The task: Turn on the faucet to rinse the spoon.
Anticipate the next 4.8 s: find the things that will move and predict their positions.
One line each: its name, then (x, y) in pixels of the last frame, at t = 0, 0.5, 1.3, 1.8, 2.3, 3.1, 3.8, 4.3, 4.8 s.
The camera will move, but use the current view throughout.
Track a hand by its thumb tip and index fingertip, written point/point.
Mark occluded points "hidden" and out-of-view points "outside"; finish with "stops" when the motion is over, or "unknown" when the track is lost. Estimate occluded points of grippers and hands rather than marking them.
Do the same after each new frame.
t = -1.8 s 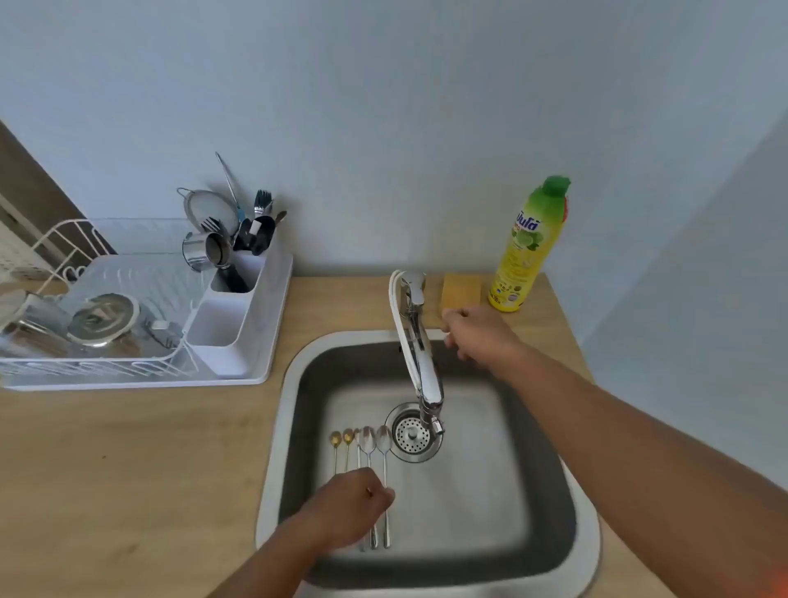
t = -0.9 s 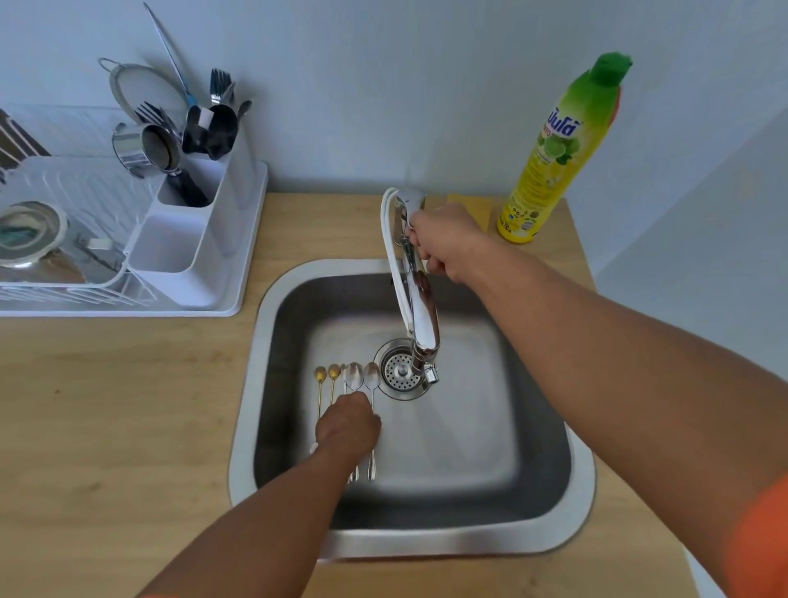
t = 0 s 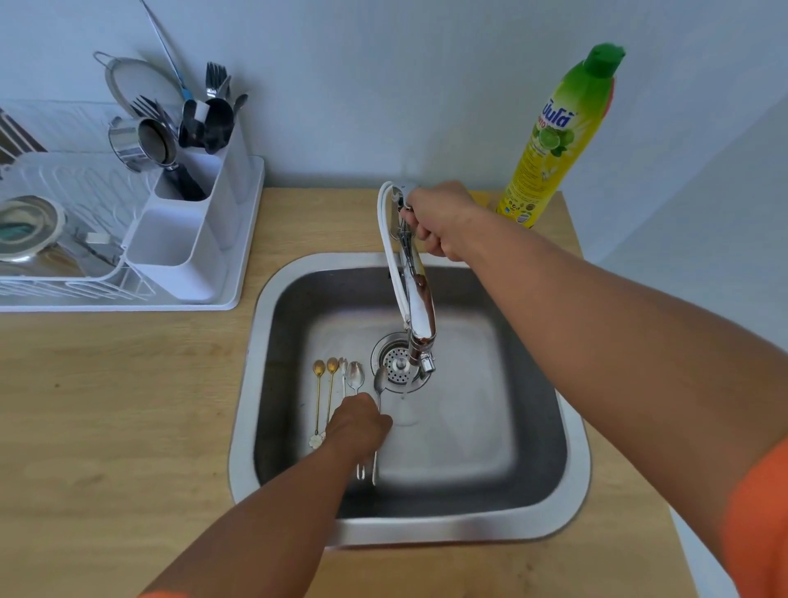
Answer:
long silver spoon: (378, 422) (404, 418) (423, 420) (439, 429) (441, 436) (432, 447) (439, 435) (440, 440) (434, 439)
left hand: (385, 415)/(374, 419) (400, 414)/(403, 429) (402, 392)/(416, 403) (400, 369)/(411, 380) (411, 373)/(414, 386) (401, 393)/(413, 398) (400, 381)/(420, 389) (402, 379)/(414, 393) (402, 392)/(411, 391)
right hand: (415, 209)/(404, 213) (440, 208)/(431, 226) (414, 399)/(413, 416) (433, 406)/(424, 420) (434, 413)/(423, 427) (422, 414)/(416, 436) (434, 423)/(426, 431) (426, 423)/(424, 429) (418, 423)/(418, 432)

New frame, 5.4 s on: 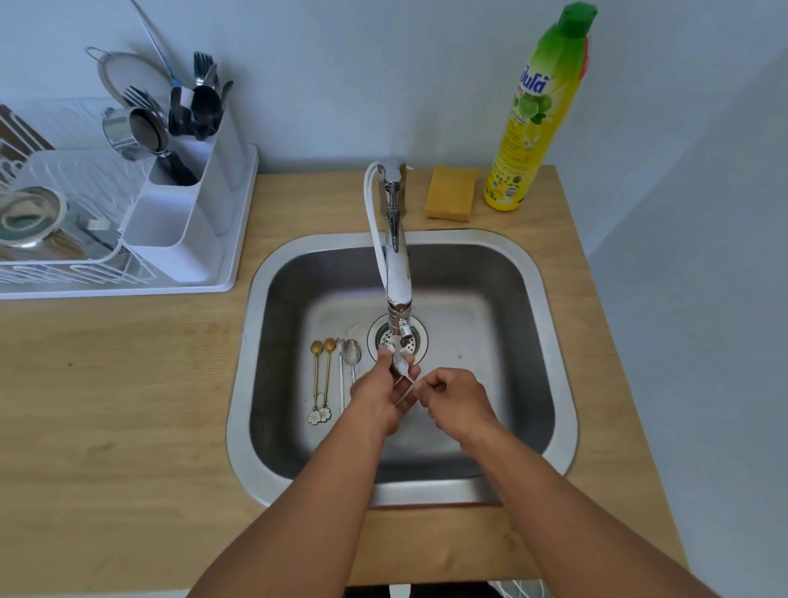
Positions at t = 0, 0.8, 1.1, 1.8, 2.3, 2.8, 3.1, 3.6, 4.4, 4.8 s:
long silver spoon: (426, 399) (440, 392) (434, 385) (444, 372) (436, 358) (424, 349) (421, 365) (405, 363) (415, 357) (419, 365)
left hand: (387, 348)/(410, 356) (386, 350)/(393, 350) (412, 362)/(397, 370) (380, 357)/(389, 358) (390, 382)/(393, 383) (393, 369)/(401, 390) (376, 366)/(378, 373) (397, 338)/(405, 349) (399, 370)/(402, 376) (409, 380)/(412, 389)
right hand: (418, 382)/(417, 393) (421, 378)/(415, 389) (420, 381)/(419, 394) (421, 362)/(421, 371) (432, 364)/(434, 365) (411, 356)/(403, 365) (428, 353)/(444, 354) (400, 366)/(399, 386) (415, 338)/(411, 351) (415, 348)/(408, 353)

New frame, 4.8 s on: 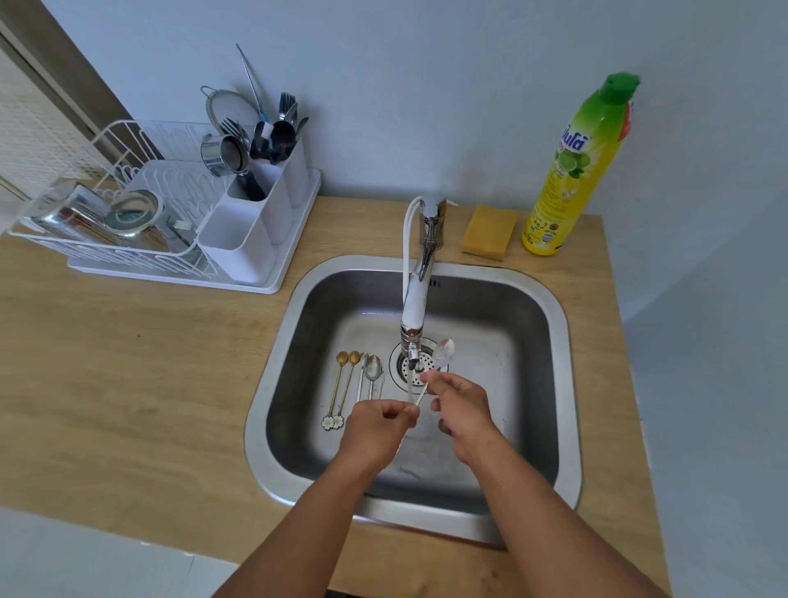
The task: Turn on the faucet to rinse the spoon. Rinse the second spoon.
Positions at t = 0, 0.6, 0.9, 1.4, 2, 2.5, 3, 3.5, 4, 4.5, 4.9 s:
long silver spoon: (425, 390) (430, 383) (463, 405) (452, 414) stops
long silver spoon: (371, 403) (371, 403) (371, 403) (372, 409) (415, 427) (436, 445) (453, 434) (456, 430) (452, 434) (453, 446) (445, 441)
left hand: (416, 403)/(418, 412) (403, 434)/(403, 446) (374, 407)/(373, 413) (374, 406)/(365, 414) (416, 419)/(416, 434) (414, 386)/(415, 404) (417, 393)/(418, 388) (412, 386)/(409, 383) (418, 381)/(415, 375) (416, 403)/(410, 384) (410, 389)/(421, 390)
right hand: (428, 374)/(421, 378) (430, 369)/(425, 381) (454, 395)/(461, 405) (453, 407)/(459, 419) (405, 399)/(408, 410) (422, 413)/(426, 434) (436, 411)/(443, 432) (439, 407)/(447, 430) (443, 408)/(438, 425) (440, 421)/(436, 439) (434, 415)/(428, 431)

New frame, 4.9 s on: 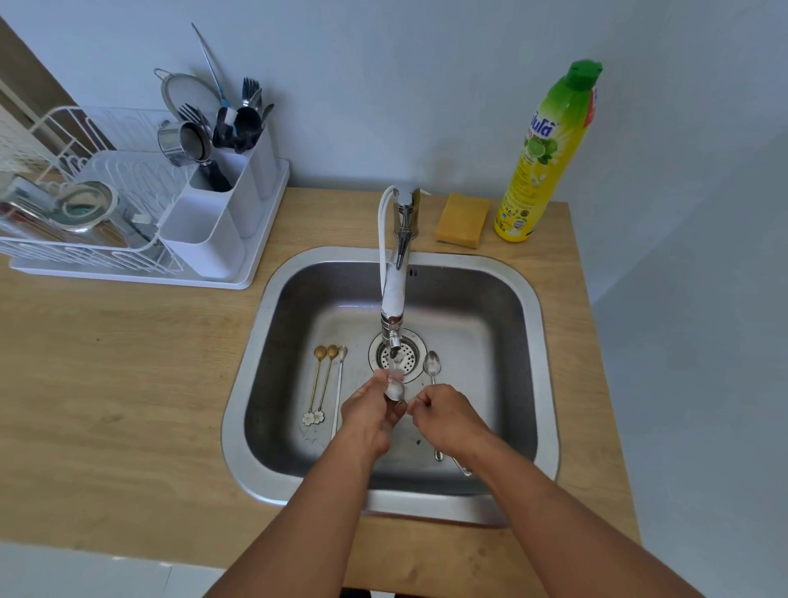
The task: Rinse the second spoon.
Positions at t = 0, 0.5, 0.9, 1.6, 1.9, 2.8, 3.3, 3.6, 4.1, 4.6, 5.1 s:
long silver spoon: (428, 428) (427, 427) (426, 424) (419, 409) (423, 420) (418, 412) (422, 421) (421, 416) (398, 414) (375, 406) (402, 407)
left hand: (392, 379)/(403, 379) (389, 365)/(402, 381) (406, 374)/(401, 383) (387, 370)/(406, 372) (396, 362)/(403, 378) (385, 358)/(408, 354) (401, 365)/(399, 369) (377, 352)/(392, 364) (392, 376)/(400, 377) (390, 365)/(386, 360) (401, 384)/(408, 388)
right hand: (417, 402)/(412, 419) (413, 397)/(407, 413) (412, 394)/(409, 412) (403, 381)/(400, 398) (403, 396)/(403, 413) (412, 394)/(407, 405) (404, 388)/(405, 403) (403, 385)/(400, 400) (396, 395)/(388, 412) (384, 398)/(378, 406) (400, 352)/(398, 357)

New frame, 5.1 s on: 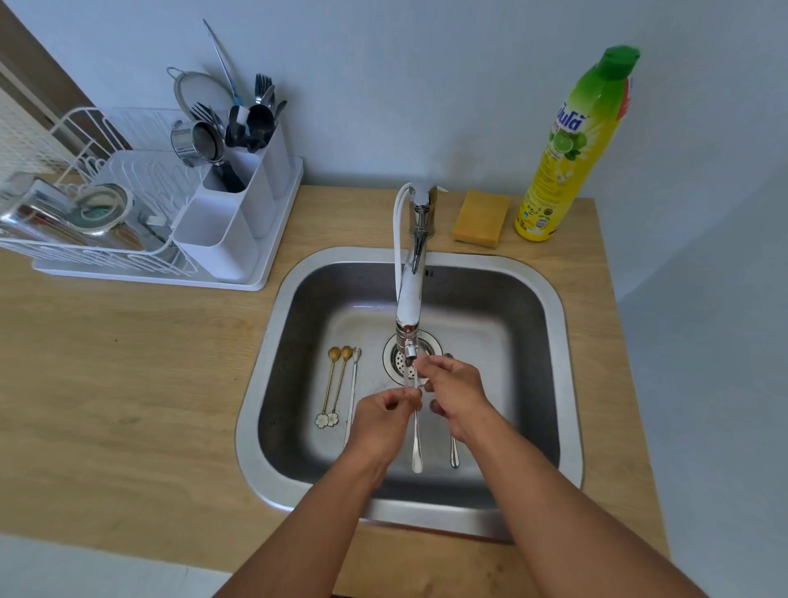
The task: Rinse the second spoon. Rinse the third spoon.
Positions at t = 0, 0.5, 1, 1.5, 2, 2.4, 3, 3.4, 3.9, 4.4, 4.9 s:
long silver spoon: (416, 413) (402, 397) (410, 415) (408, 406) (421, 394) (431, 406) (449, 410) stops
slim silver spoon with small bowl: (352, 399) (352, 399) (352, 399) (352, 399) (352, 399) (352, 399) (352, 399) (352, 399) (356, 405) (387, 412) (423, 420)
left hand: (416, 390)/(422, 394) (400, 394)/(401, 406) (410, 384)/(418, 397) (404, 410)/(412, 424) (397, 363)/(405, 369) (416, 360)/(417, 368) (362, 398)/(362, 398) (357, 412)/(347, 419) (358, 411)/(349, 417) (378, 407)/(364, 411) (410, 399)/(401, 419)
right hand: (414, 357)/(413, 362) (398, 372)/(399, 384) (411, 374)/(401, 382) (404, 362)/(401, 381) (408, 379)/(416, 396) (424, 389)/(428, 397) (468, 397)/(463, 403) (469, 407)/(465, 415) (462, 390)/(468, 400) (396, 386)/(394, 402) (415, 398)/(413, 404)

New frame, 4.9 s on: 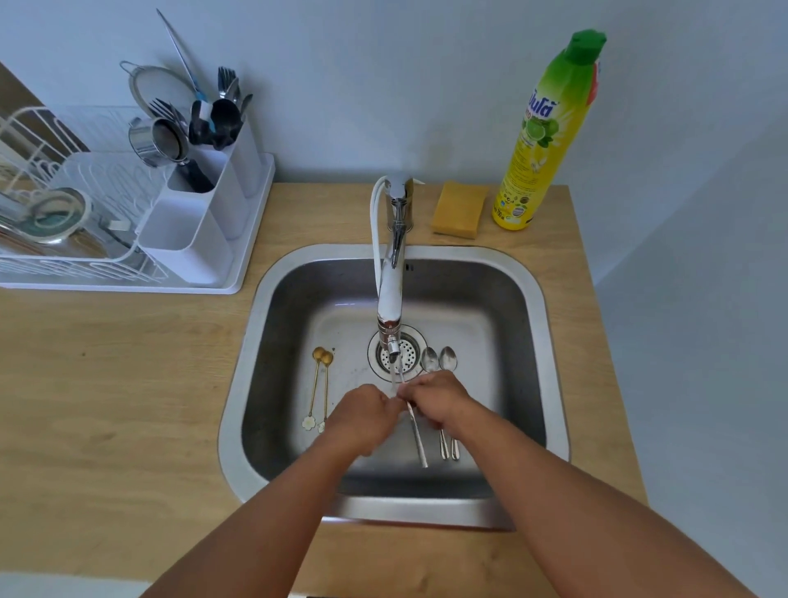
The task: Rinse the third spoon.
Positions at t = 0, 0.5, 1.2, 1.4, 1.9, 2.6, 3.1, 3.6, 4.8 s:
slim silver spoon with small bowl: (410, 415) (434, 431) (430, 427) (431, 423) (432, 400) (431, 419) (430, 417) stops
left hand: (397, 395)/(388, 415) (398, 368)/(401, 376) (388, 366)/(400, 380) (389, 379)/(404, 376) (388, 357)/(405, 363) (410, 366)/(405, 373) (387, 364)/(407, 361) (393, 356)/(407, 360) (405, 353)/(416, 359)
right hand: (401, 394)/(400, 400) (417, 408)/(411, 417) (408, 404)/(401, 417) (412, 400)/(405, 410) (416, 392)/(416, 403) (415, 392)/(407, 415) (416, 393)/(409, 410) (408, 393)/(402, 407) (409, 380)/(404, 397)

